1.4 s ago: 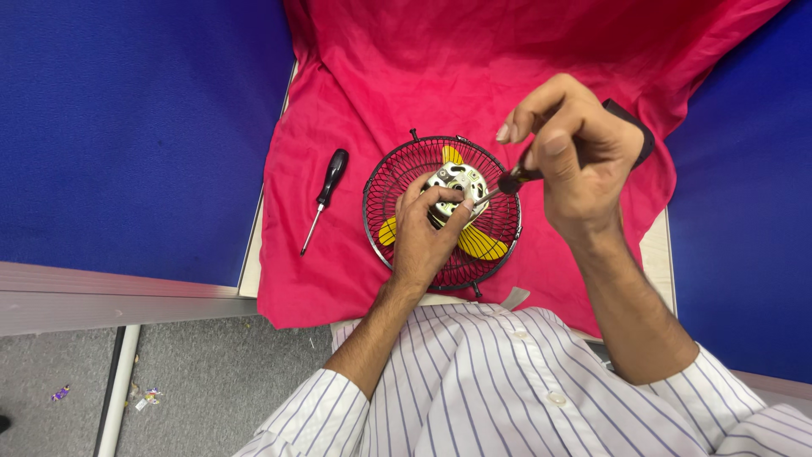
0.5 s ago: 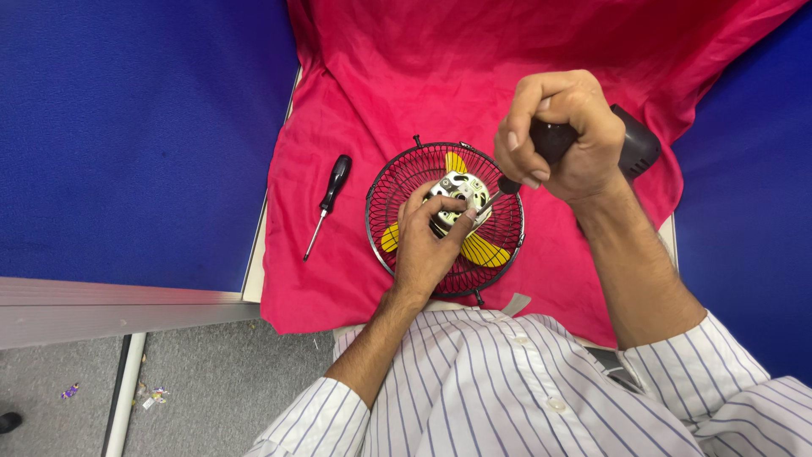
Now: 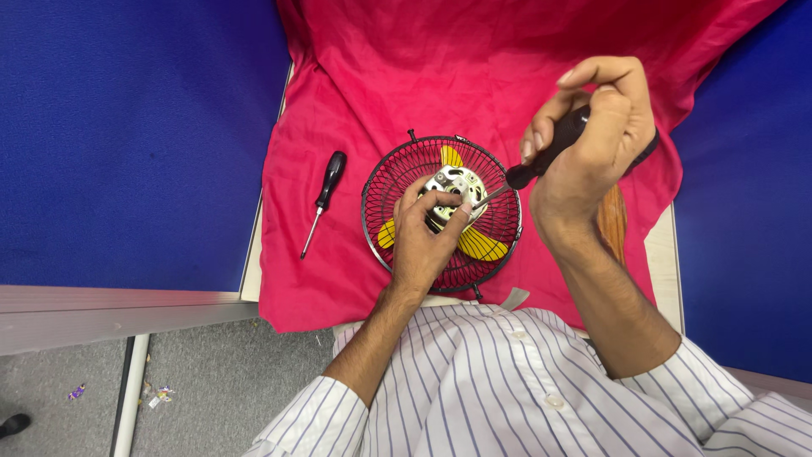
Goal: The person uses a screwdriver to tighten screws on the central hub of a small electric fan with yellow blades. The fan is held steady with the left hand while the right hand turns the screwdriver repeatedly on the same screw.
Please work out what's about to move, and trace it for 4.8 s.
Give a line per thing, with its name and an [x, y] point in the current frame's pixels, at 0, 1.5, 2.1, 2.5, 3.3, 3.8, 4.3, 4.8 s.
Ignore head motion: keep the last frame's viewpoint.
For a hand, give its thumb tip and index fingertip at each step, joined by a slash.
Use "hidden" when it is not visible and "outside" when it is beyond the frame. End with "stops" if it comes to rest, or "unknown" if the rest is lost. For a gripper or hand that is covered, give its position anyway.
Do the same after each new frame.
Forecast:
large screwdriver with dark handle: [535, 164] [508, 160] [595, 158] [566, 216] [529, 183] [526, 183] [530, 173] [517, 171]
right hand: [603, 86]/[566, 96] [537, 76]/[492, 86] [644, 50]/[621, 70] [529, 154]/[531, 154] [508, 181]/[510, 172] [508, 179]/[508, 171] [498, 169]/[498, 164] [482, 180]/[484, 170]

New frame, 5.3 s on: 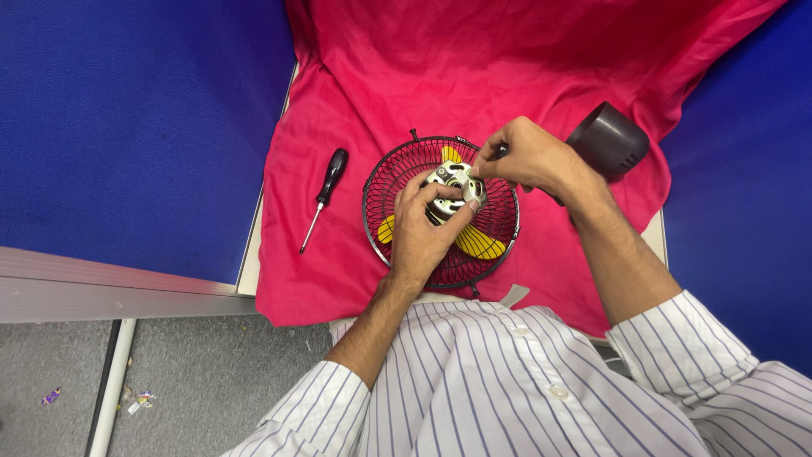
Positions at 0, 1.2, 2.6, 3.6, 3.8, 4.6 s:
large screwdriver with dark handle: [527, 174] [549, 188] [542, 202] [542, 126] [544, 122] [515, 116]
left hand: [475, 208]/[457, 196] [490, 185]/[454, 149] [481, 183]/[470, 176] stops
right hand: [478, 173]/[482, 170] [480, 173]/[481, 171] [493, 144]/[500, 155] [664, 16]/[586, 93] [664, 17]/[583, 95] [506, 82]/[539, 52]

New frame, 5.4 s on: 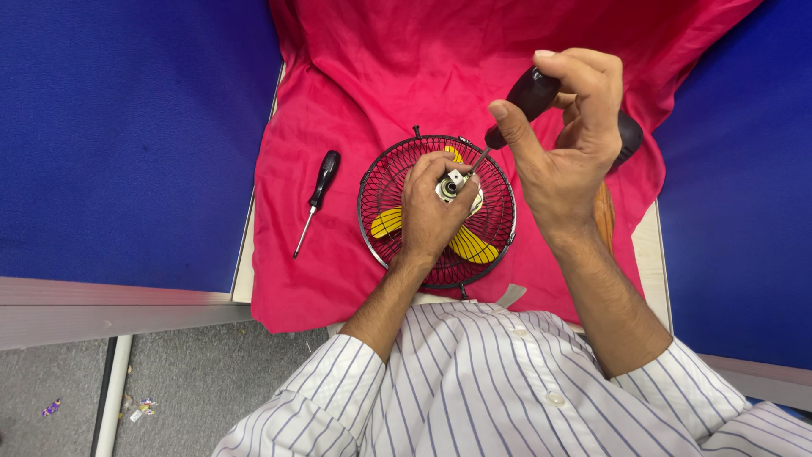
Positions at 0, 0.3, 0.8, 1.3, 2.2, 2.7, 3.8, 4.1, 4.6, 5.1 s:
right hand: [500, 99]/[540, 61] [516, 90]/[556, 50] [526, 84]/[564, 38] [528, 93]/[553, 48] [515, 82]/[545, 41] [531, 89]/[551, 48] [537, 82]/[555, 39] [526, 89]/[555, 52] [530, 94]/[555, 46] [516, 98]/[542, 54]

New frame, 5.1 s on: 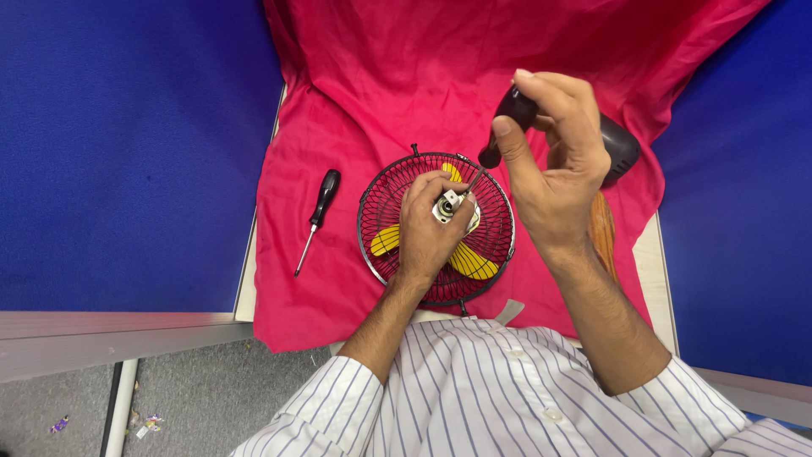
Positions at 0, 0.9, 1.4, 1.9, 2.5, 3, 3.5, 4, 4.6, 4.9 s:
right hand: [500, 121]/[524, 79] [507, 126]/[535, 72] [509, 128]/[528, 80] [487, 131]/[523, 80] [503, 129]/[529, 83] [495, 123]/[526, 79] [508, 127]/[529, 81] [513, 132]/[541, 82] [500, 129]/[530, 94] [516, 125]/[531, 94]

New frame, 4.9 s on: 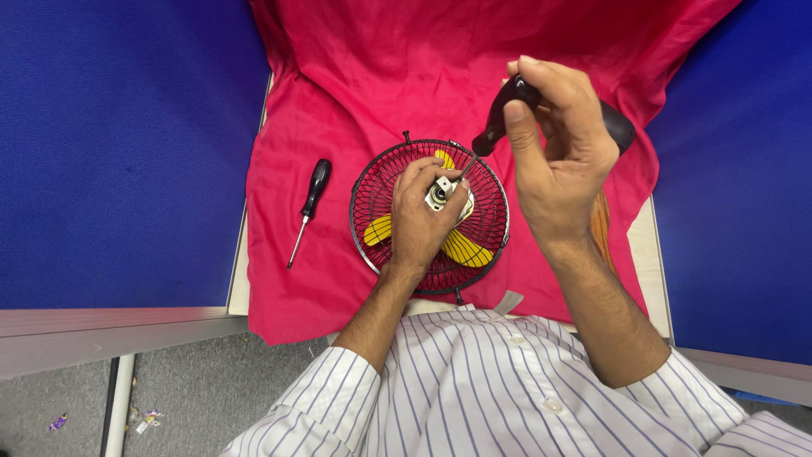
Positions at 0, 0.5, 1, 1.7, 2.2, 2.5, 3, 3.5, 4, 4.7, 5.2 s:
right hand: [510, 105]/[525, 72] [500, 25]/[523, 69] [540, 19]/[509, 69] [525, 39]/[513, 59] [533, 50]/[507, 50] [483, 90]/[522, 61] [510, 83]/[496, 62] [490, 84]/[496, 47] [479, 103]/[497, 58] [507, 87]/[531, 50] [523, 98]/[533, 52]

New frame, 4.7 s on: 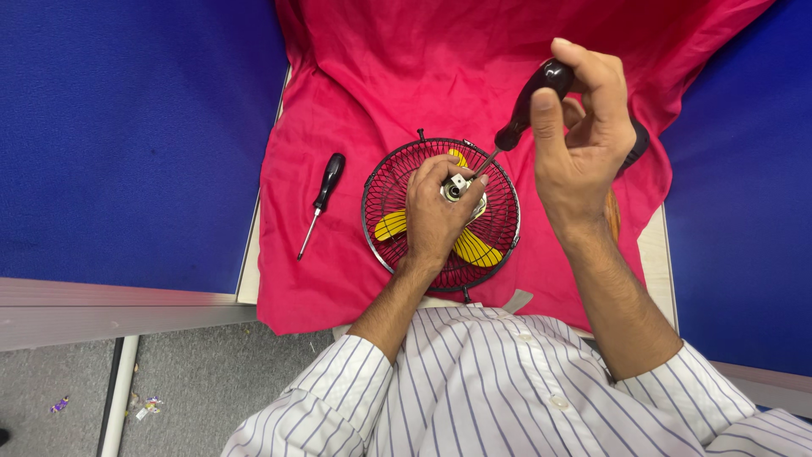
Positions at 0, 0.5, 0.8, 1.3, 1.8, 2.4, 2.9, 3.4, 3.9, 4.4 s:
right hand: [531, 87]/[556, 51] [545, 99]/[558, 54] [508, 103]/[552, 67] [525, 92]/[560, 71] [558, 86]/[585, 69] [528, 103]/[545, 73] [514, 105]/[535, 66] [506, 96]/[536, 65] [525, 100]/[545, 66] [563, 107]/[560, 67]

